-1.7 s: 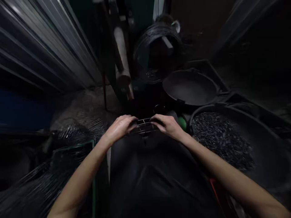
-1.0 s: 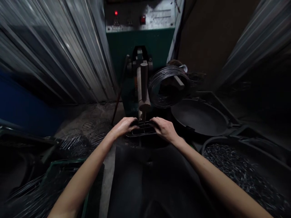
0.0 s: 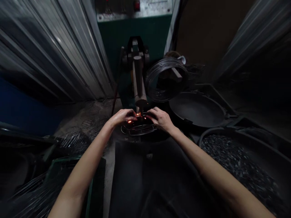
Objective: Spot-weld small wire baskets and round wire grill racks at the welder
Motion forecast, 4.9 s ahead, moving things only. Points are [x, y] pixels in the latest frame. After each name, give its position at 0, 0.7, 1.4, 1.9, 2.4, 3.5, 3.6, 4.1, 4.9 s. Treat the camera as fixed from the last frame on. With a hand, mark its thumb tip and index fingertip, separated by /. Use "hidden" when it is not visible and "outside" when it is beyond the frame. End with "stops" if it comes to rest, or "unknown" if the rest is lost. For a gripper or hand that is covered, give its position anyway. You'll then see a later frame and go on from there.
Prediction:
left hand: [137, 119]/[135, 117] [141, 123]/[141, 119] [137, 121]/[135, 119] [138, 118]/[135, 118] [136, 123]/[134, 115] [138, 125]/[138, 122] [138, 125]/[138, 122] [137, 120]/[137, 117] [135, 123]/[134, 121]
right hand: [148, 115]/[147, 114] [148, 121]/[146, 121] [145, 118]/[145, 116] [146, 115]/[146, 113] [154, 121]/[154, 121] [146, 122]/[148, 122] [147, 121]/[147, 121] [145, 116]/[144, 116] [159, 117]/[157, 117]

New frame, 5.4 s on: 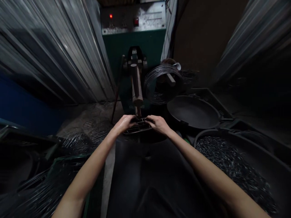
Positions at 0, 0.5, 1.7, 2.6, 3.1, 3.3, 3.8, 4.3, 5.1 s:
small round wire basket: [138, 126] [137, 126] [142, 126] [138, 124] [138, 124] [140, 123] [146, 130] [143, 129] [139, 123]
left hand: [138, 124]/[139, 121] [136, 123]/[136, 120] [135, 126]/[133, 116] [136, 120]/[136, 117] [137, 120]/[136, 117] [137, 119]/[137, 116] [134, 130]/[132, 127] [138, 127]/[138, 119] [137, 120]/[137, 117]
right hand: [146, 122]/[145, 121] [144, 119]/[144, 119] [152, 122]/[150, 123] [143, 117]/[142, 117] [143, 116]/[142, 116] [150, 112]/[149, 110] [159, 121]/[156, 119] [149, 123]/[148, 124] [142, 120]/[146, 118]

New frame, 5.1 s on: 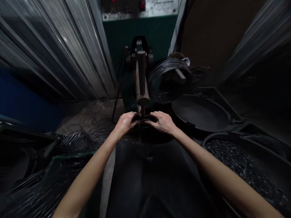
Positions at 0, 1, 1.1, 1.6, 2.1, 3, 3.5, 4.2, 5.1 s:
small round wire basket: [141, 124] [147, 124] [148, 124] [145, 131] [145, 132] [141, 125] [144, 125] [146, 127] [152, 141]
left hand: [139, 121]/[139, 117] [139, 120]/[138, 117] [137, 123]/[135, 119] [142, 126]/[142, 121] [141, 129]/[142, 126] [138, 118]/[137, 109] [141, 117]/[137, 108] [141, 124]/[138, 115] [145, 135]/[146, 129]
right hand: [145, 121]/[150, 119] [167, 116]/[165, 114] [165, 117]/[163, 117] [155, 124]/[153, 125] [153, 127]/[151, 127] [150, 116]/[149, 116] [157, 108]/[152, 106] [156, 118]/[153, 120] [160, 131]/[158, 134]

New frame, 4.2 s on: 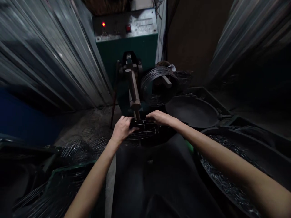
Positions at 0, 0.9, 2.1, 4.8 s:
small round wire basket: [142, 130] [149, 142] [138, 128] [93, 145]
left hand: [137, 127]/[134, 119] [142, 137]/[142, 131] [135, 124]/[133, 123] [93, 136]/[91, 136]
right hand: [150, 121]/[148, 123] [155, 132]/[154, 135] [145, 118]/[141, 119] [166, 145]/[162, 137]

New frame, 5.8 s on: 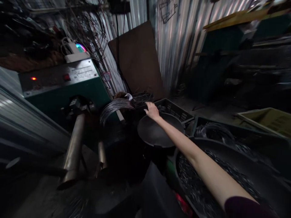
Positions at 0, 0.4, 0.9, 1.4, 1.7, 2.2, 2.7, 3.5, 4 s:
round wire grill basket: [142, 101] [140, 99] [149, 103] [162, 127] [157, 124] [155, 122] [169, 105] [167, 128] [197, 111]
left hand: [106, 192]/[103, 184] [96, 115]/[94, 113] [93, 102]/[94, 105] [116, 178]/[114, 170] [112, 179]/[111, 173] [106, 188]/[103, 183] unknown
right hand: [145, 109]/[145, 102] [142, 104]/[141, 99] [153, 89]/[156, 89] [177, 141]/[175, 140] [159, 118]/[159, 115] [151, 113]/[151, 113] [171, 100]/[171, 102] [165, 139]/[169, 138] [192, 105]/[191, 113]

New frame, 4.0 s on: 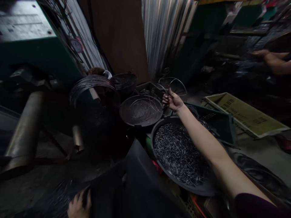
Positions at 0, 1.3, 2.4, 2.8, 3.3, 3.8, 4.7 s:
round wire grill basket: [172, 90] [194, 105] [214, 109] [232, 106] [237, 104] outside [196, 188]
round wire grill rack: [143, 110] [149, 108] [149, 103] [153, 108] [158, 107] [176, 111] outside
left hand: [89, 193]/[86, 188] [149, 108]/[149, 104] [164, 116]/[163, 108] [163, 119]/[160, 109] [156, 114]/[166, 103] [164, 114]/[176, 107] outside
right hand: [168, 85]/[168, 93] [200, 124]/[190, 120] [222, 123]/[218, 120] [255, 115]/[250, 122] [245, 122]/[242, 118] outside [265, 180]/[263, 171]

